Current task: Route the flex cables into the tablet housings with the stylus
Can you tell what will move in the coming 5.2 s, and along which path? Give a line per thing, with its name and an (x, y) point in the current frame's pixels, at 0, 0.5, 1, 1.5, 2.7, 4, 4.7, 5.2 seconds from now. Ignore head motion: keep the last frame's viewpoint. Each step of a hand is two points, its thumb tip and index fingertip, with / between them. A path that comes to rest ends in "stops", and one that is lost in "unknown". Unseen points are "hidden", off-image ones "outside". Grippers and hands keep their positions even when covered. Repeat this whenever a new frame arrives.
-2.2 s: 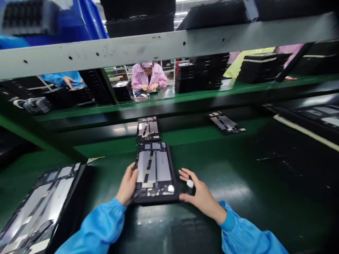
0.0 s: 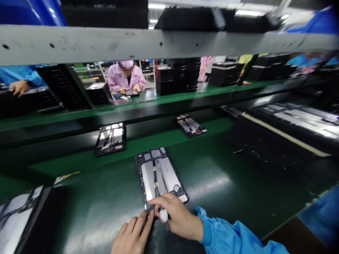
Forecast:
black stylus with white tape: (164, 217) (165, 217) (165, 216) (166, 216) (180, 216) (172, 188) (159, 186) (159, 187)
open tablet housing: (160, 178) (156, 179) (155, 178) (155, 179) (153, 179) stops
left hand: (140, 231)/(155, 213) (147, 227)/(153, 218) (145, 226)/(154, 217) (144, 228)/(154, 216) (144, 230)/(153, 219) (152, 236)/(156, 229) (147, 226)/(151, 220) (146, 229)/(154, 219)
right hand: (162, 215)/(148, 206) (162, 211)/(148, 205) (160, 212)/(148, 205) (160, 210)/(149, 203) (167, 216)/(161, 214) (161, 196)/(167, 198) (147, 198)/(155, 198) (148, 199)/(154, 199)

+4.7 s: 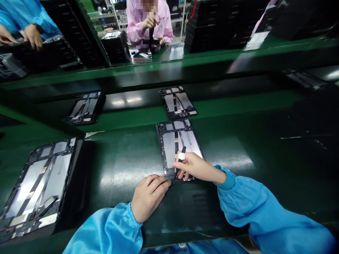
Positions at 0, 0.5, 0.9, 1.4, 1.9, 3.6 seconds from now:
black stylus with white tape: (182, 157) (182, 157) (199, 161) (197, 162) (197, 162) (219, 142)
open tablet housing: (179, 150) (179, 150) (179, 149) (179, 150) (177, 150) (144, 99)
left hand: (166, 187)/(171, 183) (166, 189)/(173, 183) (165, 188)/(174, 181) (166, 188)/(175, 180) (170, 187)/(177, 179) unknown
right hand: (169, 165)/(175, 166) (169, 166)/(174, 166) (187, 164)/(190, 169) (185, 165)/(188, 170) (185, 165)/(188, 170) (212, 134)/(202, 133)

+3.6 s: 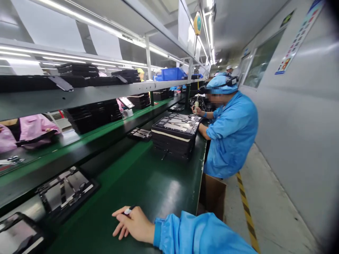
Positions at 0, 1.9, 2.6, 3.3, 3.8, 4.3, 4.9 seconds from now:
black stylus with white tape: (128, 211) hidden outside outside outside outside outside
open tablet housing: (19, 238) hidden outside outside outside outside outside

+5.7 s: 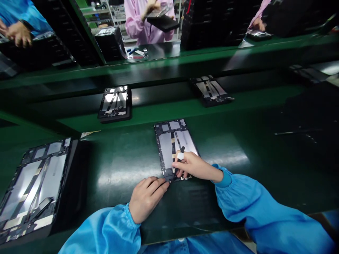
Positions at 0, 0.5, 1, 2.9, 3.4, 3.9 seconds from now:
black stylus with white tape: (181, 157) (180, 157) (195, 159) hidden hidden (213, 168)
open tablet housing: (175, 148) (176, 148) (176, 148) (119, 106) (82, 109) (82, 109)
open tablet housing: (212, 90) (212, 90) (212, 90) (212, 90) (167, 100) (179, 153)
left hand: (164, 189)/(169, 183) (164, 189)/(169, 183) (162, 190)/(171, 181) (138, 119)/(140, 115) (167, 119)/(165, 112) (168, 184)/(161, 158)
right hand: (168, 165)/(174, 166) (168, 166)/(174, 167) (182, 162)/(186, 167) unknown

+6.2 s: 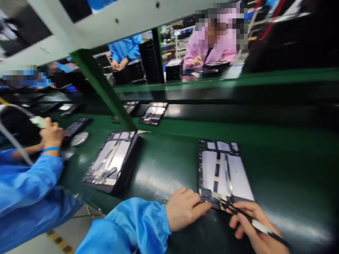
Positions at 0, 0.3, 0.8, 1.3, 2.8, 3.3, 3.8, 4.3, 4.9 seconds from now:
black stylus with white tape: (258, 225) (247, 223) (257, 226) (257, 229) (227, 180) (227, 180) (253, 193) (253, 195) (253, 196)
open tablet housing: (225, 174) (229, 172) (234, 171) (237, 174) (231, 167) (232, 166) (234, 166) (236, 166) (241, 166)
left hand: (209, 213)/(210, 204) (204, 207)/(211, 203) (201, 206)/(211, 203) (205, 216)/(213, 213) (203, 207)/(208, 204) (202, 207)/(208, 204) (200, 205)/(210, 203) (200, 205)/(211, 203) (203, 204)/(214, 202)
right hand: (236, 212)/(232, 210) (229, 211)/(224, 210) (235, 211)/(227, 207) (230, 214)/(227, 213) (209, 183)/(215, 189) (210, 183)/(215, 189) (233, 189)/(237, 197) (232, 191)/(236, 198) (233, 191)/(237, 200)

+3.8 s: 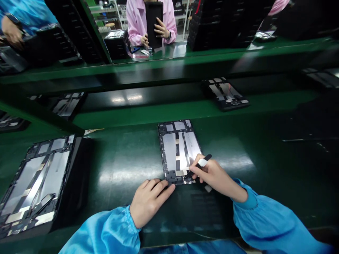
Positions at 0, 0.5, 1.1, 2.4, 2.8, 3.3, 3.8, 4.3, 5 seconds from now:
black stylus with white tape: (202, 163) (202, 165) (202, 166) (220, 158) (212, 124) (214, 109) (223, 175) (194, 185) (192, 183)
open tablet housing: (181, 152) (183, 151) (187, 150) (191, 149) (163, 104) (135, 95) stops
open tablet housing: (225, 93) (225, 93) (225, 93) (225, 93) (225, 93) (198, 90) (200, 155) (203, 159) (195, 151)
left hand: (164, 192)/(173, 185) (165, 191)/(174, 185) (168, 189)/(177, 182) (173, 192)/(177, 184) (158, 130)/(162, 124) (179, 115)/(181, 106) (169, 175)/(168, 158) (176, 180)/(178, 180) (175, 182)/(175, 184)
right hand: (188, 166)/(192, 170) (188, 168)/(192, 172) (188, 168)/(192, 173) (204, 154)/(205, 160) (207, 118)/(202, 115) (209, 104)/(212, 102) (209, 172)/(208, 157) (185, 178)/(178, 175) (184, 178)/(177, 173)

